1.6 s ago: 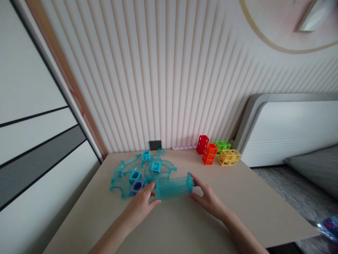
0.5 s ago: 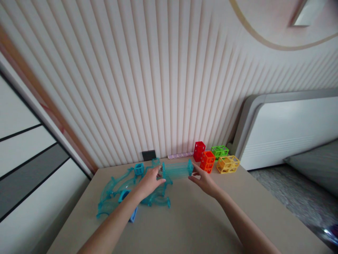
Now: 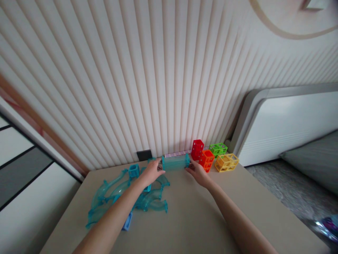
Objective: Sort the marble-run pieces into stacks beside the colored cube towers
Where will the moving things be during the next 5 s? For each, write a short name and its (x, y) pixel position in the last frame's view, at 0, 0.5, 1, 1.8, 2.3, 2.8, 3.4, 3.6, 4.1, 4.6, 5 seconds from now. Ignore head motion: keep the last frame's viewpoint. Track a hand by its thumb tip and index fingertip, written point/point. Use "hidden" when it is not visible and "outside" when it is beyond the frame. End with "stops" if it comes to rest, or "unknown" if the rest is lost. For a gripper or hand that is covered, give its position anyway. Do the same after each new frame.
left hand: (164, 172)/(164, 161) (164, 170)/(165, 162) (166, 168)/(166, 161) (166, 167)/(167, 159) (152, 204)/(159, 195) (147, 226)/(155, 222) (110, 199)/(116, 192) (116, 200)/(119, 194) (121, 201)/(122, 197) (123, 202)/(123, 205) (124, 201)/(122, 204)
right hand: (186, 169)/(183, 163) (185, 166)/(182, 157) (186, 165)/(183, 158) (187, 172)/(189, 158) (178, 180)/(173, 174) (177, 181)/(173, 179) (176, 181)/(172, 180) stops

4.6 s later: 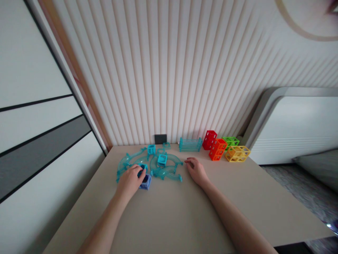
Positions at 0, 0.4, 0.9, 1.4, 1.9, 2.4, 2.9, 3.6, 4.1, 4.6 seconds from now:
teal cube block: (162, 159) (162, 159) (162, 159) (162, 159) (162, 159) (163, 160) (163, 160) (163, 160) (164, 156) (170, 153)
left hand: (144, 170)/(143, 173) (145, 170)/(142, 173) (144, 170)/(141, 173) (143, 170)/(142, 170) (142, 168)/(142, 167) (141, 167)/(142, 167) (141, 166)/(141, 168) (144, 168)/(144, 167) (145, 169)/(144, 168) (142, 168)/(135, 163)
right hand: (188, 164)/(184, 163) (188, 164)/(185, 163) (188, 163)/(184, 162) (148, 171)/(143, 166) (148, 171)/(141, 166) (154, 163)/(148, 158) (165, 165)/(164, 152) (163, 164)/(162, 154) (165, 161)/(163, 150) (172, 156)/(172, 148)

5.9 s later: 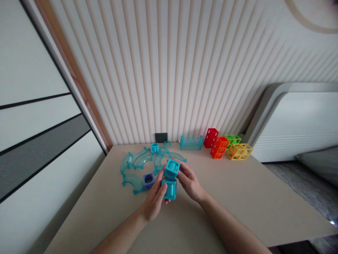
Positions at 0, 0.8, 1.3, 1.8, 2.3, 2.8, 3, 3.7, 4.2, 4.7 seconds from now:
teal cube block: (170, 190) (170, 188) (165, 182) (168, 185) (166, 186) (166, 188) (167, 189) (162, 195) stops
teal cube block: (172, 169) (171, 174) (165, 167) (166, 170) (165, 170) (166, 172) (166, 172) (166, 177) stops
left hand: (165, 182)/(166, 168) (169, 182)/(163, 166) (163, 175)/(165, 166) (161, 174)/(166, 174) (159, 172)/(166, 184) (159, 173)/(163, 186) (158, 175)/(164, 188) (158, 176)/(172, 183) (158, 175)/(173, 184) (161, 176)/(174, 185)
right hand: (178, 170)/(173, 160) (174, 177)/(170, 165) (172, 174)/(171, 159) (175, 178)/(171, 162) (172, 177)/(168, 168) (173, 177)/(169, 169) (173, 178)/(170, 170) (154, 151)/(150, 145) (153, 150)/(151, 149) (151, 150)/(150, 150)

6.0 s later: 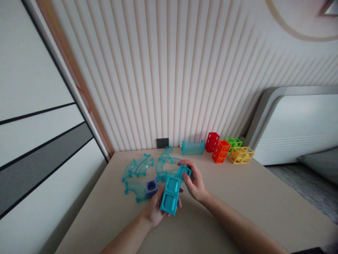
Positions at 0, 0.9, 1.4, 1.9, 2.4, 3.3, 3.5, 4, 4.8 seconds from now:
teal cube block: (170, 203) (172, 208) (177, 215) (173, 206) (172, 205) (172, 205) (172, 205) (173, 206) (173, 185)
teal cube block: (173, 186) (174, 190) (181, 197) (173, 190) (173, 189) (172, 189) (172, 189) (173, 190) (170, 178)
teal cube block: (184, 173) (189, 177) (188, 181) (174, 173) (174, 172) (173, 172) (173, 173) (174, 173) (168, 168)
left hand: (166, 184)/(181, 192) (176, 191)/(179, 190) (183, 200)/(184, 188) (174, 188)/(174, 178) (174, 188)/(173, 177) (174, 188)/(173, 178) (174, 188)/(173, 179) (175, 192)/(172, 178) (166, 185)/(162, 173)
right hand: (185, 171)/(182, 164) (189, 176)/(186, 170) (189, 180)/(185, 174) (184, 180)/(184, 165) (179, 179)/(174, 173) (178, 180)/(173, 182) (177, 180)/(172, 181) (179, 182)/(173, 182) (171, 196)/(173, 172)

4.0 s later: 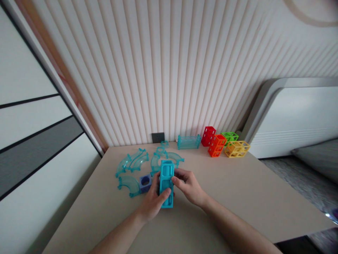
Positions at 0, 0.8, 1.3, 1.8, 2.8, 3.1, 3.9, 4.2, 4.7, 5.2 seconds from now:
teal cube block: (166, 200) (167, 180) (190, 160) (223, 167) (226, 165) stops
teal cube block: (166, 185) (165, 173) (191, 154) (226, 161) (229, 159) stops
teal cube block: (167, 169) (162, 163) (192, 147) (229, 153) (233, 153) stops
periwinkle blue cube block: (145, 183) (145, 183) (145, 183) (145, 183) (145, 183) (145, 183) (146, 178) (144, 177) (145, 180) (161, 188)
left hand: (169, 187)/(166, 173) (160, 180)/(156, 168) (156, 174)/(162, 170) (168, 185)/(174, 192) (150, 173)/(151, 168) (155, 179)/(156, 169) (148, 174)/(152, 168) (148, 172)/(150, 168) (148, 174)/(150, 171) (164, 192)/(163, 174)
right hand: (172, 178)/(167, 177) (165, 191)/(167, 167) (189, 165)/(194, 156) (223, 167)/(228, 162) (236, 168)/(240, 160) (186, 180)/(179, 179) (168, 176)/(164, 168) (167, 177)/(162, 167) (166, 178)/(161, 169) (167, 189)/(162, 172)

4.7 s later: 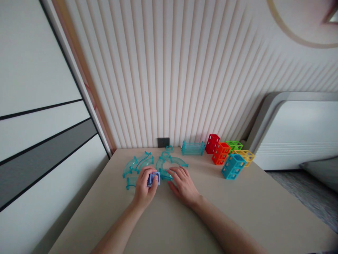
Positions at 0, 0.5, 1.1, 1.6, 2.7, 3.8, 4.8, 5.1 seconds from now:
periwinkle blue cube block: (154, 179) (169, 186) (173, 182) (173, 184) (240, 188) (239, 185) stops
clear teal curved track: (166, 176) (166, 176) (166, 176) (166, 176) (166, 176) (172, 174) (171, 191) (167, 201)
left hand: (155, 176)/(156, 173) (169, 194)/(169, 176) (169, 186)/(171, 176) (168, 187)/(175, 182) (163, 182)/(167, 170) (163, 178)/(166, 175) (164, 182)/(167, 184) (161, 176)/(164, 187)
right hand: (170, 182)/(166, 172) (172, 191)/(167, 175) (179, 181)/(173, 172) (169, 191)/(168, 174) (235, 185)/(243, 175) (180, 179)/(177, 172) (184, 174)/(174, 186) (175, 177)/(170, 172)

